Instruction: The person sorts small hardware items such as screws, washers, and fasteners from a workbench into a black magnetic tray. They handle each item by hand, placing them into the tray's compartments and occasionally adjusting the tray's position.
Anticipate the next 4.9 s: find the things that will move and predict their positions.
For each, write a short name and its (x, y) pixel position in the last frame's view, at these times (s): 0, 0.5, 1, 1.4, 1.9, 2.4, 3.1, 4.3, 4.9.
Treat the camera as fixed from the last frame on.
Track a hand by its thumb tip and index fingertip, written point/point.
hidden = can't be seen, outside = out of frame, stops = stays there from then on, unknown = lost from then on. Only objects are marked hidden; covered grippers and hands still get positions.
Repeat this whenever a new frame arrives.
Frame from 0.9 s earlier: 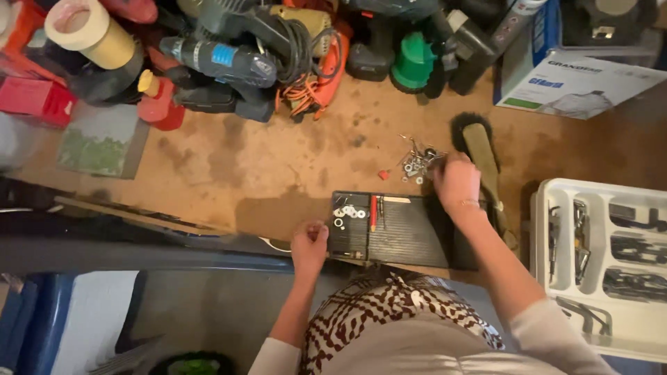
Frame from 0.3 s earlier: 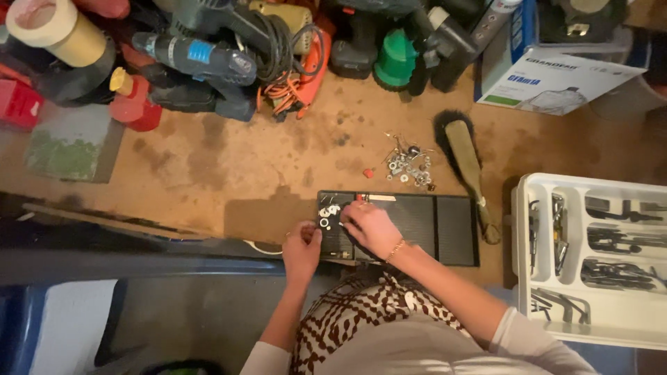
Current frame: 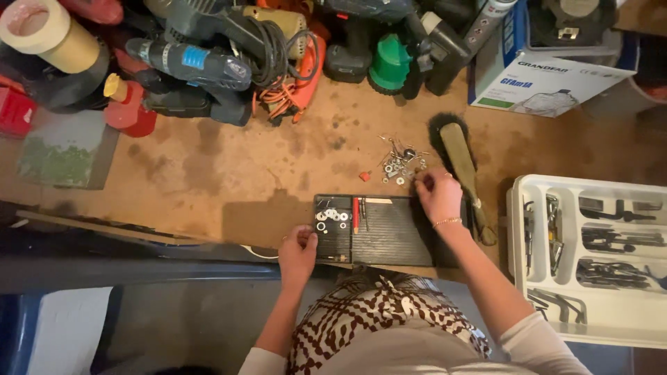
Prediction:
small metal washer: hidden hidden hidden (412, 168) (409, 194) (313, 225) hidden hidden hidden
left hand: (315, 236)/(311, 230) (315, 237)/(312, 230) (314, 236)/(311, 231) (314, 236)/(311, 230) (316, 234)/(314, 229) (297, 237)/(294, 233) (324, 233)/(313, 231) (324, 220)/(324, 215) (341, 212)/(371, 214)
right hand: (414, 183)/(421, 178) (399, 172)/(406, 162) (400, 173)/(409, 163) (412, 170)/(415, 159) (408, 199)/(413, 192) (320, 228)/(316, 223) (415, 176)/(422, 170) (412, 199)/(416, 190) (412, 189)/(427, 184)

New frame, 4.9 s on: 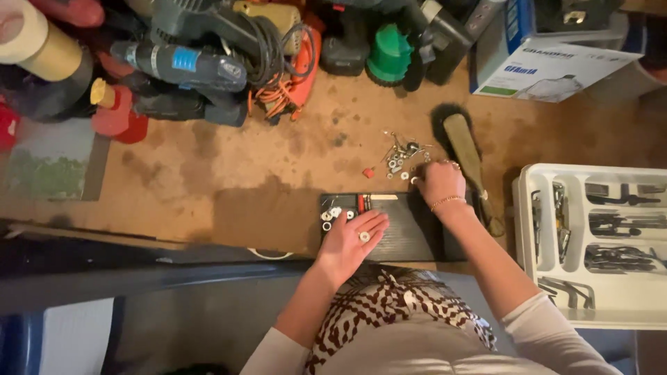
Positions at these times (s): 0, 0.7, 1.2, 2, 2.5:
wide flat silver washer: (364, 236) (314, 246) (324, 239) (334, 210) (336, 215)
flat silver washer: (415, 180) (402, 206) (346, 204) hidden hidden
left hand: (344, 209)/(375, 211) (312, 249)/(320, 234) (326, 240)/(325, 230) (304, 193)/(322, 204) (282, 187)/(285, 168)
right hand: (415, 183)/(429, 178) (402, 210)/(402, 203) (353, 207)/(352, 200) (418, 218)/(415, 212) (441, 188)/(440, 188)

